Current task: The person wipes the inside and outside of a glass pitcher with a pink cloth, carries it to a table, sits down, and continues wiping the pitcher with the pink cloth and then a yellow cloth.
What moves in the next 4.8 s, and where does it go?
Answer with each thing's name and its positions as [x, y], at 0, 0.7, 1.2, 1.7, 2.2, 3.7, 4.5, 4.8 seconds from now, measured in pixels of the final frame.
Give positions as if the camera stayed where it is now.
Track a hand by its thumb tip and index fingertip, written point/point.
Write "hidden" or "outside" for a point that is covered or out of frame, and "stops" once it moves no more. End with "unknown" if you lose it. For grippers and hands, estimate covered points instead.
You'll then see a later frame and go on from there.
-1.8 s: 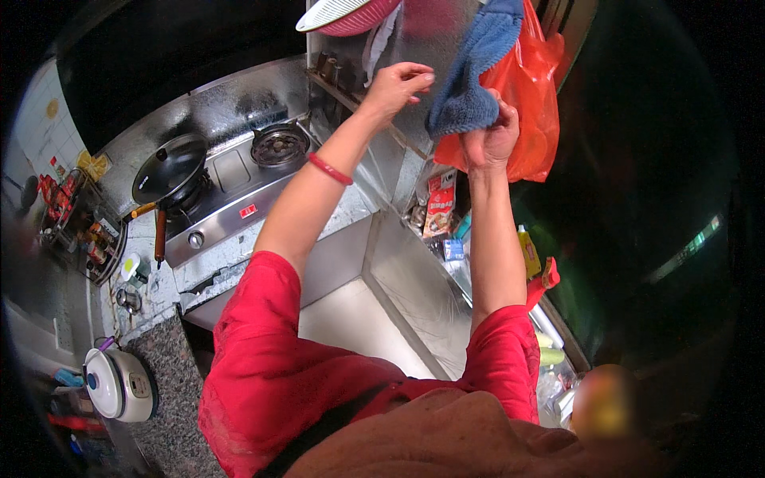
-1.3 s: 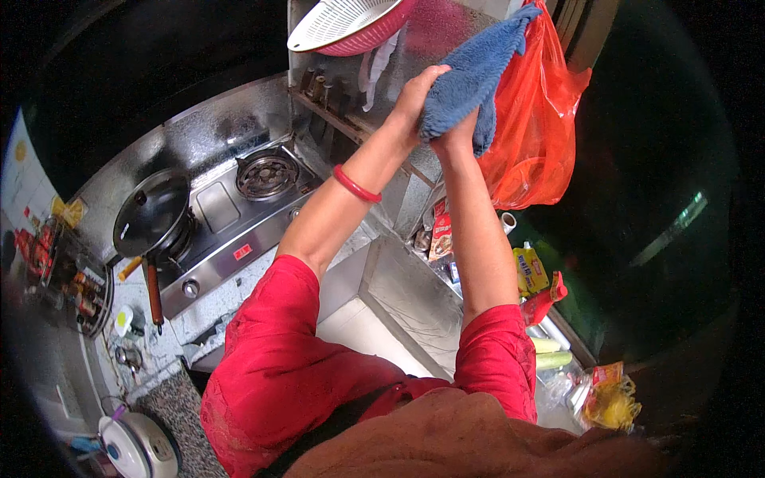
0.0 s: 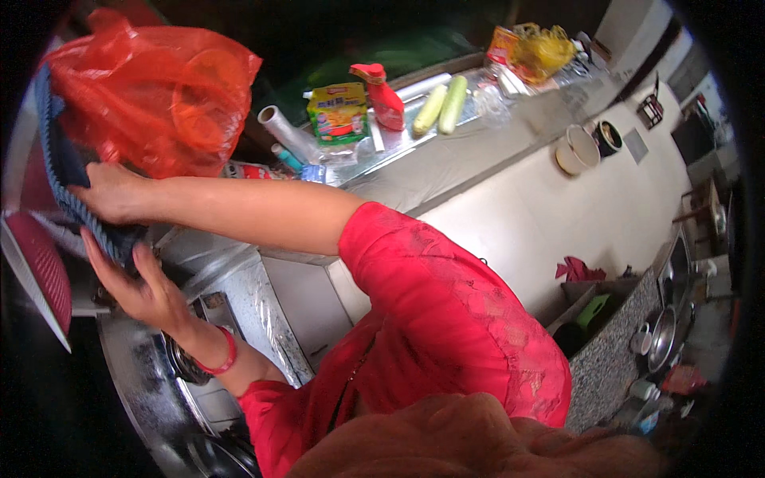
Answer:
blue hand towel: [74, 191] hidden hidden hidden hidden [139, 131] stops
left hand: [124, 253]/[89, 240] [418, 227]/[419, 223] [517, 211]/[520, 210] [541, 197]/[543, 199] [546, 206]/[546, 205] [511, 174]/[509, 173] [465, 94]/[464, 95] [473, 80]/[470, 79]
right hand: [83, 203]/[91, 190] [514, 222]/[512, 227] [580, 277]/[575, 280] [579, 294]/[573, 298] [569, 301]/[567, 304] [577, 238]/[576, 242] [580, 220]/[580, 223] [579, 210]/[578, 214]

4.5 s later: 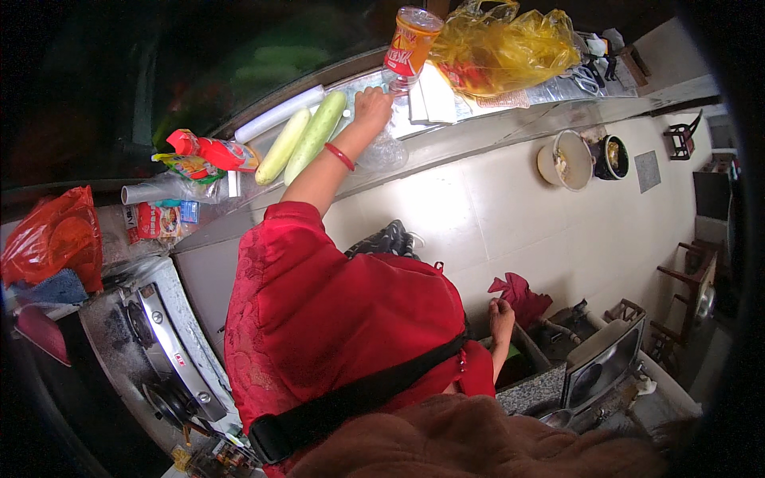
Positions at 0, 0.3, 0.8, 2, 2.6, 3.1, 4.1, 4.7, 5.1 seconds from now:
small clear plastic bag: hidden [494, 296] [459, 243] [471, 269] [464, 254] [466, 256] [486, 278] [530, 353] [509, 384]
clear plastic bag with pale food pieces: [381, 149] [381, 149] [381, 149] [330, 85] [335, 82] [335, 82] [335, 82] [335, 82] hidden
left hand: [386, 106]/[387, 105] [378, 103]/[375, 100] [407, 206]/[413, 187] [309, 75]/[305, 65] [435, 223]/[441, 211] [471, 241]/[465, 247] [483, 277]/[484, 280] [543, 332]/[543, 338] [524, 364]/[524, 364]
right hand: [493, 303]/[494, 304] [492, 298]/[490, 300] [466, 239]/[464, 235] [478, 268]/[476, 264] [470, 249]/[472, 243] [470, 266]/[483, 260] [492, 290]/[491, 289] [518, 374]/[521, 367] [502, 405]/[506, 402]

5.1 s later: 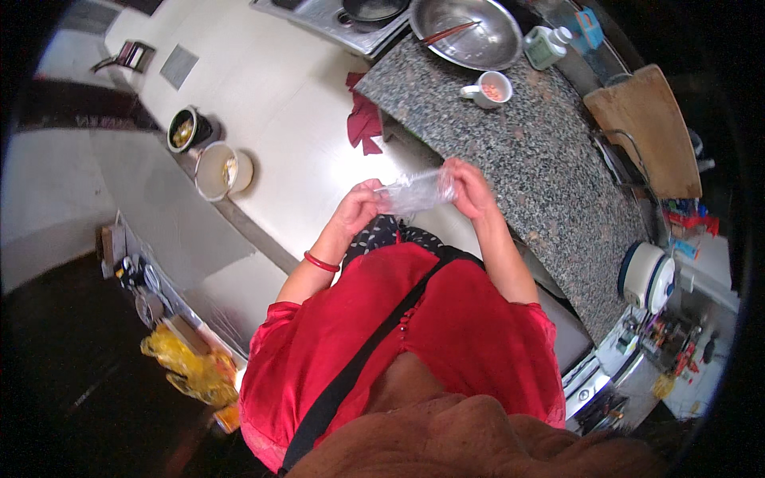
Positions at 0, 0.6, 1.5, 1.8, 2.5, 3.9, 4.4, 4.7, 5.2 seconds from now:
small clear plastic bag: [415, 192] [490, 104] [492, 119] [493, 136] [471, 147] [465, 161] [469, 154] [470, 159] [466, 163]
white mug with pink flower print: [491, 90] [491, 90] [491, 119] [490, 125] [478, 139] [476, 120] [456, 102] stops
left hand: [379, 194]/[378, 193] [468, 81]/[467, 90] [469, 115]/[463, 118] [463, 134]/[458, 126] [449, 140]/[455, 133] [444, 112]/[448, 119] [430, 107]/[430, 111] [437, 106]/[437, 110] [449, 158]/[446, 157]
right hand: [452, 173]/[447, 167] [521, 103]/[515, 103] [516, 122]/[507, 118] [512, 129]/[511, 128] [487, 170]/[496, 166] [467, 176]/[482, 171] [474, 174]/[478, 172] stops

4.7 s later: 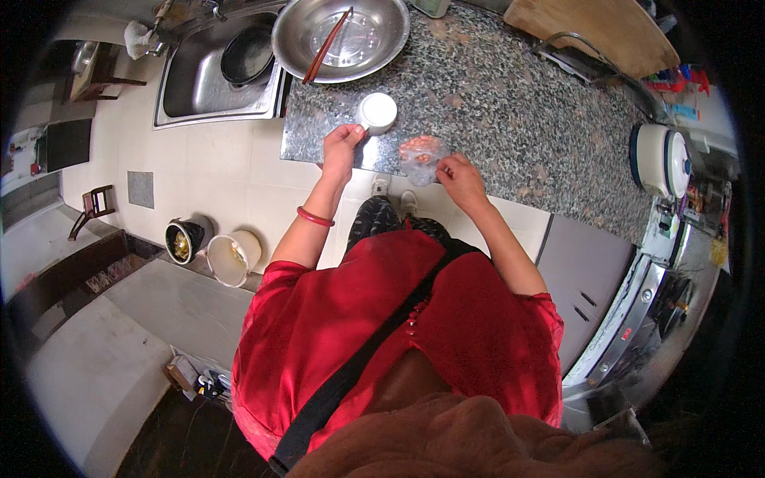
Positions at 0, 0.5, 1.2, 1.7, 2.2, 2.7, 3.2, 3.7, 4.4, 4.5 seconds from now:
small clear plastic bag: [421, 159] [419, 163] [395, 184] [361, 222] [346, 286] [324, 329] [328, 356] [296, 356] [231, 355] [227, 354]
left hand: [360, 128]/[363, 131] [400, 170]/[399, 167] [370, 175]/[362, 179] [357, 234]/[361, 228] [347, 285]/[347, 282] [321, 340]/[319, 340] [324, 356]/[319, 356] [301, 352]/[286, 353] [229, 358]/[226, 356] [225, 357]/[222, 355]
right hand: [439, 173]/[441, 168] [437, 171]/[441, 169] [417, 177]/[418, 172] [362, 216]/[362, 214] [339, 284]/[341, 280] [325, 312]/[326, 308] [325, 350]/[317, 352] [294, 352]/[290, 352] [234, 344]/[227, 348] [231, 344]/[224, 349]

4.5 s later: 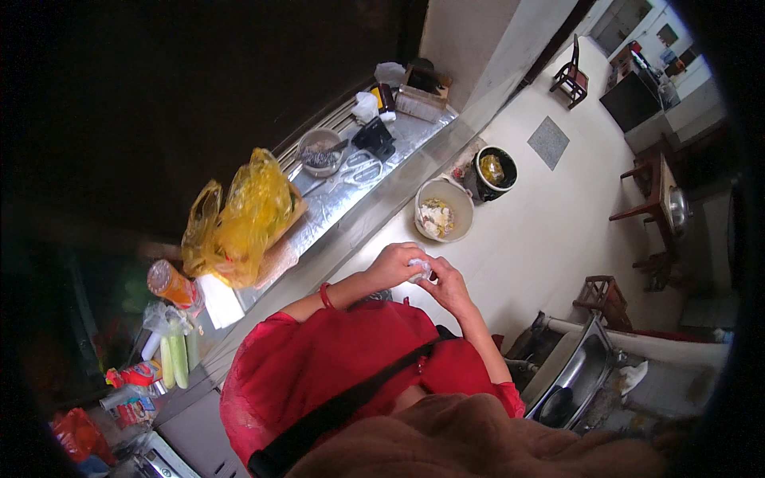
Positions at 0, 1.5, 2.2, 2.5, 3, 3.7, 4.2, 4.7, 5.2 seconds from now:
small clear plastic bag: [420, 269] [459, 83] [422, 87] [424, 87] [424, 87] hidden hidden hidden hidden
white mug with pink flower print: [473, 476] [473, 476] [473, 476] [473, 476] [473, 476] [473, 476] [473, 476] [471, 476] [514, 441]
left hand: [421, 267]/[424, 259] [429, 134]/[430, 105] [440, 162]/[437, 145] [441, 181]/[439, 170] [430, 210]/[431, 201] [408, 246]/[412, 238] [455, 280]/[466, 279] [476, 329]/[484, 328] [460, 302]/[466, 297]
right hand: [424, 280]/[425, 262] [466, 87]/[461, 85] [436, 92]/[425, 82] [451, 83]/[439, 69] [474, 169]/[470, 162] [477, 282]/[481, 275] [487, 393]/[490, 393] [466, 462]/[456, 460] [492, 439]/[491, 434]

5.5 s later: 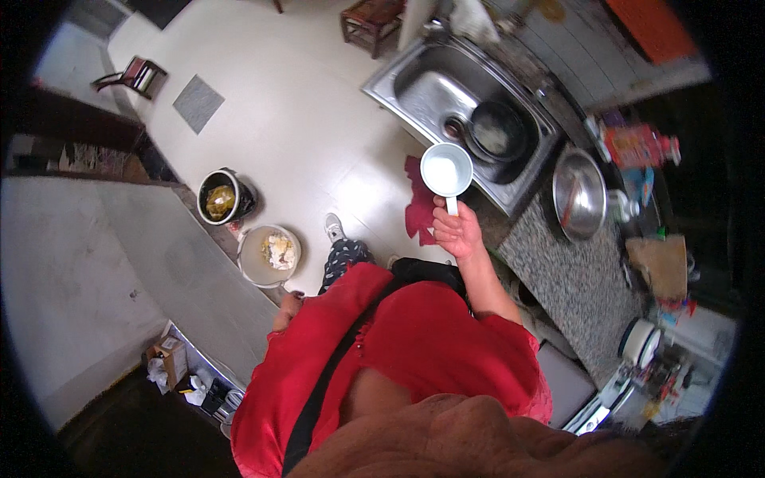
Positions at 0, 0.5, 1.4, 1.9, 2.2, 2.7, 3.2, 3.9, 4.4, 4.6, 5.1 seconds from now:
white mug with pink flower print: [446, 170] [256, 71] [195, 4] outside outside outside [113, 4] [102, 11] [99, 10] [100, 6] outside
left hand: [307, 299]/[303, 295] [277, 254]/[275, 255] [232, 164]/[235, 172] [168, 80]/[168, 85] [162, 65]/[163, 70] [153, 77]/[155, 83] [120, 40]/[120, 43] [116, 64]/[116, 67] [97, 44]/[98, 45] [100, 50]/[100, 52] [98, 51]/[98, 53]
right hand: [452, 202]/[442, 203] [313, 109]/[301, 113] [225, 13]/[228, 12] outside outside [146, 1]/outside [126, 5]/[127, 4] [112, 12]/[112, 11] [107, 11]/[107, 10] [108, 8]/[108, 8] outside

